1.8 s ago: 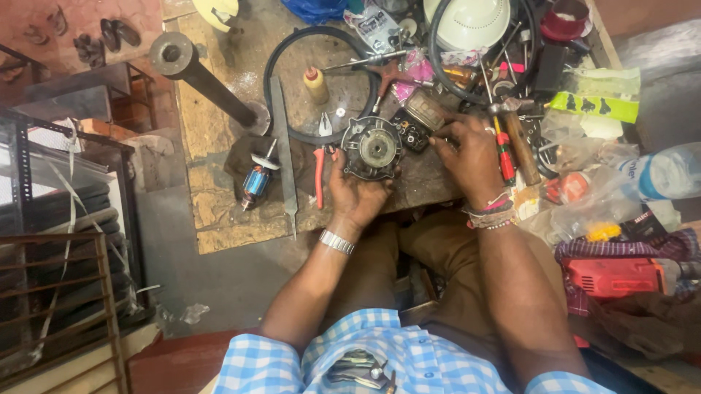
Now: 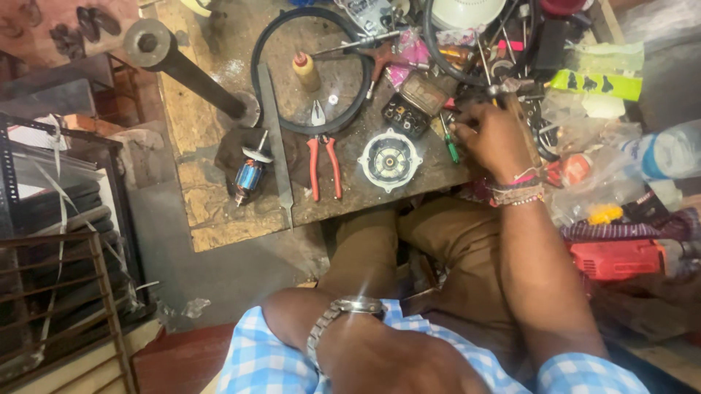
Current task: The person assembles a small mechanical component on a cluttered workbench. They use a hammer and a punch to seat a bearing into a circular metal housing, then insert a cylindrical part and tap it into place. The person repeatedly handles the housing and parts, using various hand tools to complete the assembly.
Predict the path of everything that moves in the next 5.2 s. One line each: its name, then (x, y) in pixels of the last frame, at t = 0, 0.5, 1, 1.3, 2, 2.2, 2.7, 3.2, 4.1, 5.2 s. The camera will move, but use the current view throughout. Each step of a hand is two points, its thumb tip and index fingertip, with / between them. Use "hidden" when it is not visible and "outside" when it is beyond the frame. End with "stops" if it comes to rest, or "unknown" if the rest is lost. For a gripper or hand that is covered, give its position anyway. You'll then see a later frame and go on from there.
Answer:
small green screwdriver: (450, 144) (431, 149) (413, 153) (412, 151) (417, 145) (418, 143) (461, 125) hidden hidden hidden
right hand: (457, 130)/(464, 122) (456, 133)/(457, 128) (412, 158)/(415, 148) (411, 154)/(414, 147) (415, 146)/(417, 136) (418, 143)/(420, 134) (452, 127)/(458, 115) (452, 153)/(454, 143) (446, 148)/(448, 138) (400, 150)/(398, 146)

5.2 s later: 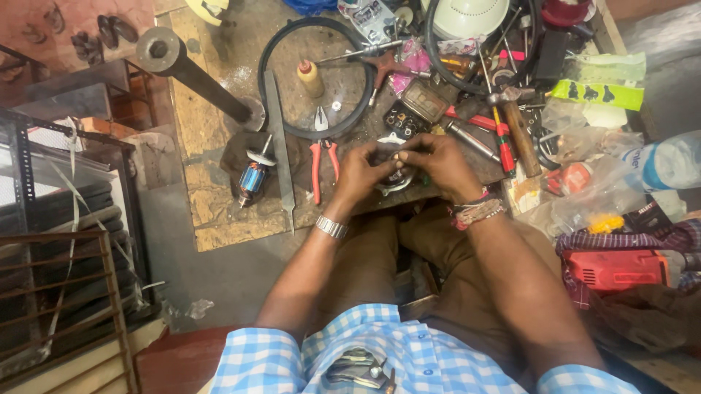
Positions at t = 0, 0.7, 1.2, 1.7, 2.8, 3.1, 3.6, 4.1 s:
left hand: (397, 164)/(397, 155) (392, 162)/(390, 162) (391, 164)/(389, 165) (376, 171)/(358, 160) (379, 166)/(362, 156) (378, 165)/(362, 155) (377, 165)/(359, 155) (382, 173)/(365, 146)
right hand: (401, 156)/(400, 153) (399, 156)/(395, 154) (393, 175)/(393, 154) (401, 176)/(398, 155) (406, 167)/(399, 170) (408, 167)/(402, 169) (396, 158)/(397, 156) (417, 155)/(409, 145)

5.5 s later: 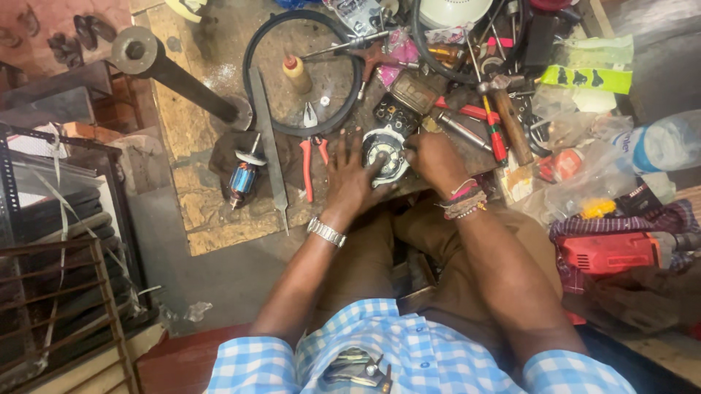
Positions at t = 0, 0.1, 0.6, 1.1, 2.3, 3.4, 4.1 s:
small green screwdriver: (406, 146) (406, 146) (407, 146) (407, 148) (418, 159) stops
left hand: (391, 188)/(385, 157) (390, 187)/(385, 156) (389, 184)/(384, 157) (393, 184)/(386, 156) (324, 148)/(312, 144) (387, 168)/(385, 147) (381, 169)/(380, 151)
right hand: (403, 154)/(406, 144) (404, 154)/(407, 145) (405, 154)/(405, 145) (405, 155)/(406, 145) (425, 145)/(428, 132) stops

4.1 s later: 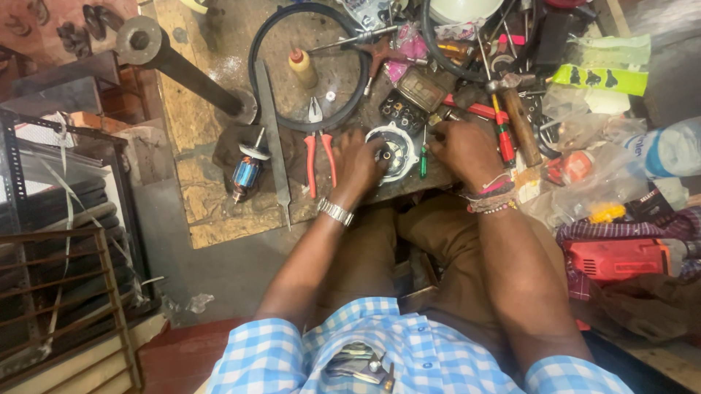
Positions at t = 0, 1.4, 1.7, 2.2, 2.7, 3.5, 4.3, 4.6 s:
small green screwdriver: (424, 156) (424, 156) (424, 156) (424, 156) (424, 156) (412, 147) stops
left hand: (385, 167)/(385, 149) (314, 158)/(304, 152) (283, 168)/(279, 149) (296, 163)/(297, 153) (295, 162)/(287, 162) (395, 184)/(355, 135) stops
right hand: (431, 147)/(434, 131) (432, 146)/(437, 131) (430, 146)/(435, 132) (428, 150)/(433, 137) (426, 151)/(431, 136) (412, 160)/(416, 142) (411, 163)/(419, 147) (410, 162)/(419, 147)

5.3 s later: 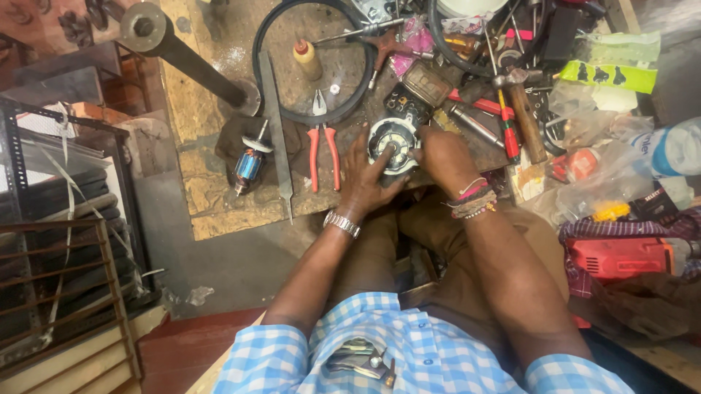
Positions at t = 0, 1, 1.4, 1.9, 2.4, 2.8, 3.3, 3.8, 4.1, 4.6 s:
small green screwdriver: (416, 140) (419, 141) (420, 141) (417, 142) (415, 141) (415, 141) (418, 143) (426, 151) stops
left hand: (405, 178)/(393, 144) (401, 179)/(369, 137) (400, 181)/(371, 141) (399, 177)/(367, 136) stops
right hand: (413, 153)/(420, 139) (414, 155)/(421, 136) (417, 157)/(424, 137) (413, 155)/(422, 138) (411, 153)/(417, 134) (411, 152)/(417, 134) (414, 152)/(424, 140) (501, 115)/(505, 100) (505, 97)/(505, 90) (435, 154)/(442, 139)

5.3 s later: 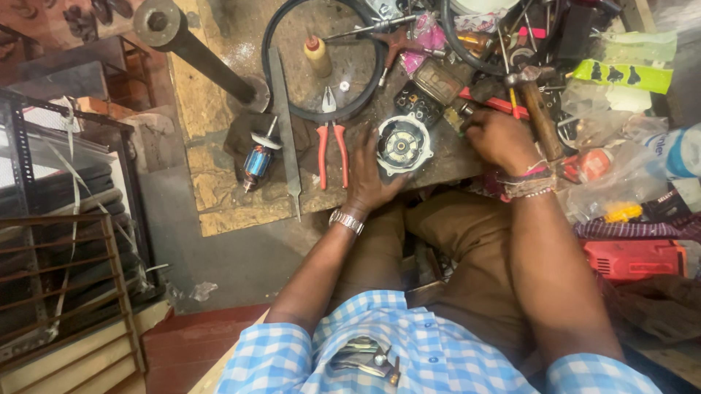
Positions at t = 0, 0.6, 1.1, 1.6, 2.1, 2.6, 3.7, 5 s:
small green screwdriver: (440, 140) (442, 131) (426, 138) (427, 139) (425, 142) (431, 140) (425, 147) hidden
left hand: (408, 174)/(374, 129) (411, 176)/(374, 132) (411, 176)/(375, 132) (411, 176)/(376, 131) (411, 175)/(375, 131) (410, 175)/(375, 132) (412, 176)/(376, 132) (404, 157)/(392, 138)
right hand: (472, 131)/(469, 123) (440, 136)/(442, 123) (422, 145)/(429, 134) (423, 147)/(431, 136) (423, 152)/(426, 142) (428, 149)/(428, 136) (423, 156)/(425, 145) (458, 155)/(450, 147)

